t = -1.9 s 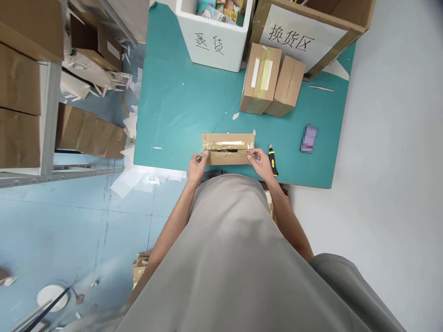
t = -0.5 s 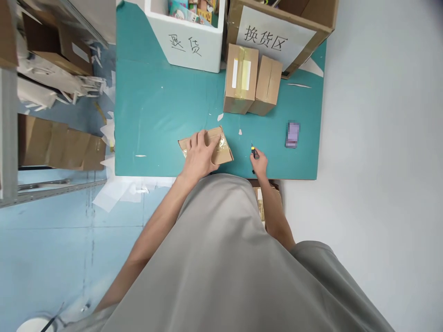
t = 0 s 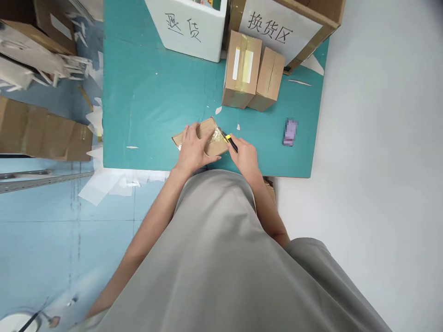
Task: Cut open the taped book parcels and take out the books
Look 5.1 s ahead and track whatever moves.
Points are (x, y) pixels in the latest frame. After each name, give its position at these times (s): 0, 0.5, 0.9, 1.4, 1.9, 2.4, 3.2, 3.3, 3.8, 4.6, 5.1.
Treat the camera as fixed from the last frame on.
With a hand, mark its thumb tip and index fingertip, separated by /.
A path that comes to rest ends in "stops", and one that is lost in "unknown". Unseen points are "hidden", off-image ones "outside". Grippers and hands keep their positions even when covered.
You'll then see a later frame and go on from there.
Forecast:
black and yellow utility knife: (231, 142) (225, 137) (230, 145) (223, 137) (231, 145) (226, 153) (194, 160) (194, 160) (201, 170) (196, 166) (245, 146)
left hand: (222, 160)/(215, 130) (221, 158)/(215, 131) (222, 160)/(215, 131) (221, 158)/(213, 131) (222, 159)/(214, 130) (212, 162)/(187, 120) (198, 167)/(181, 140) (185, 154)/(180, 140) (184, 143)/(180, 140) (183, 141)/(180, 140) (190, 158)/(173, 141)
right hand: (230, 145)/(228, 135) (226, 142)/(225, 139) (231, 150)/(231, 150) (223, 141)/(223, 134) (237, 151)/(235, 150) (226, 156)/(226, 146) (196, 163)/(198, 157) (196, 163)/(199, 158) (204, 174)/(206, 170) (201, 169)/(202, 168) (242, 149)/(246, 139)

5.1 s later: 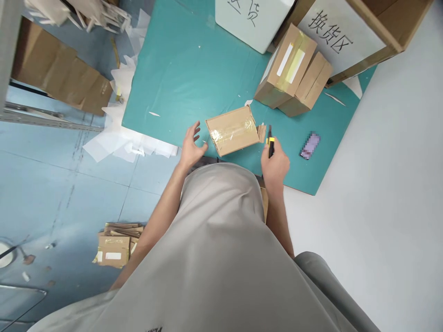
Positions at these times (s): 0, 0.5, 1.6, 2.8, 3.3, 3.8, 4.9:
black and yellow utility knife: (271, 146) (256, 137) (257, 163) (218, 132) (214, 133) (265, 135) (278, 163)
left hand: (213, 141)/(201, 119) (221, 142)/(214, 120) (208, 136)/(203, 127) (208, 138)/(207, 128) (207, 138)/(206, 128) (210, 137)/(209, 129) (202, 135)/(198, 132)
right hand: (269, 147)/(273, 139) (250, 138)/(256, 131) (257, 142)/(253, 150) (218, 135)/(218, 132) (215, 133)/(216, 136) (258, 133)/(261, 138) (256, 138)/(255, 137)

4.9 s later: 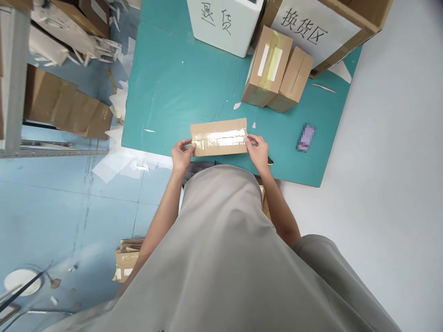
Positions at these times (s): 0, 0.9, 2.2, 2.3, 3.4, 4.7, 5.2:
taped cardboard parcel box: (219, 137) (227, 142) (226, 142) (227, 141) (227, 142) stops
white foam wrapping sheet: hidden hidden (227, 136) (227, 136) (230, 138) (166, 105) (95, 109)
left hand: (195, 144)/(191, 141) (209, 150)/(207, 146) (221, 142)/(211, 123) (212, 141)/(204, 122) (222, 135)/(224, 135) (177, 140)/(176, 138) (133, 129)/(132, 128)
right hand: (247, 138)/(246, 138) (249, 149)/(246, 141) (247, 137)/(258, 125) (251, 138)/(257, 131) (255, 142)/(255, 141) (176, 138)/(174, 116) (117, 117)/(121, 117)

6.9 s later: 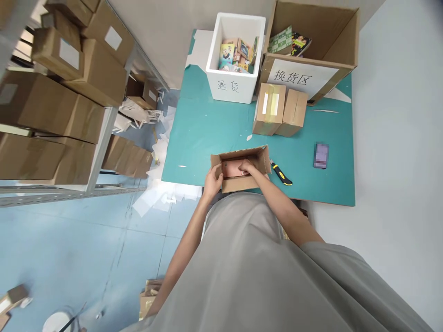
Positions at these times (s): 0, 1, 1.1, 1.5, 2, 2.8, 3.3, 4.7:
small orange book with colourful cover: (235, 169) (228, 75) (240, 91) (229, 87) (230, 92) (223, 94) (222, 93) (217, 104)
left hand: (221, 174)/(223, 165) (215, 87)/(215, 83) (229, 104)/(234, 99) (217, 110)/(207, 90) (237, 121)/(236, 113) (226, 118)/(224, 111) (216, 108)/(206, 87) (196, 107)/(186, 91)
right hand: (240, 171)/(241, 171) (298, 53)/(280, 68) (299, 55)/(277, 72) (282, 65)/(270, 70) (247, 88)/(248, 66) (251, 82)/(252, 67) (267, 75)/(258, 72) (260, 87)/(257, 93)

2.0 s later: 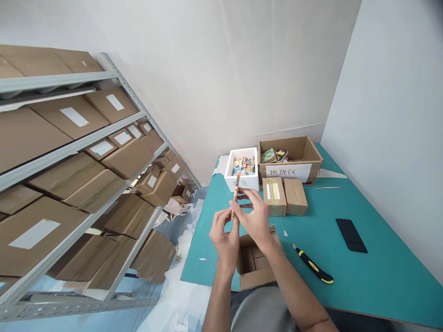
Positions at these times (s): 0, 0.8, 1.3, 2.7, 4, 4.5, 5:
small orange book with colourful cover: (236, 194) (233, 194) (233, 193) (231, 199) (248, 195) (248, 163) (248, 163)
left hand: (235, 215)/(234, 210) (229, 214)/(229, 210) (223, 210)/(219, 200) (214, 211)/(210, 203) (232, 195)/(232, 192) (225, 247)/(220, 240) (237, 257)/(238, 255)
right hand: (235, 200)/(235, 191) (238, 196)/(239, 189) (245, 192)/(244, 188) (242, 198)/(243, 199) (247, 194)/(248, 189) unknown

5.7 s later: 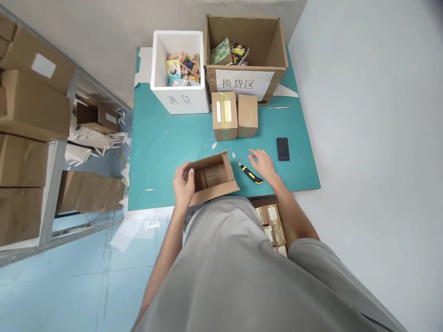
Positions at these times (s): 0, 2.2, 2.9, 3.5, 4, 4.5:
taped cardboard parcel box: (211, 178) (212, 176) (202, 168) (188, 162) (192, 167) (191, 167)
right hand: (250, 157)/(248, 151) (233, 171)/(233, 163) (235, 156)/(229, 159) (215, 166)/(217, 169) (213, 169)/(213, 175) (222, 164)/(213, 170)

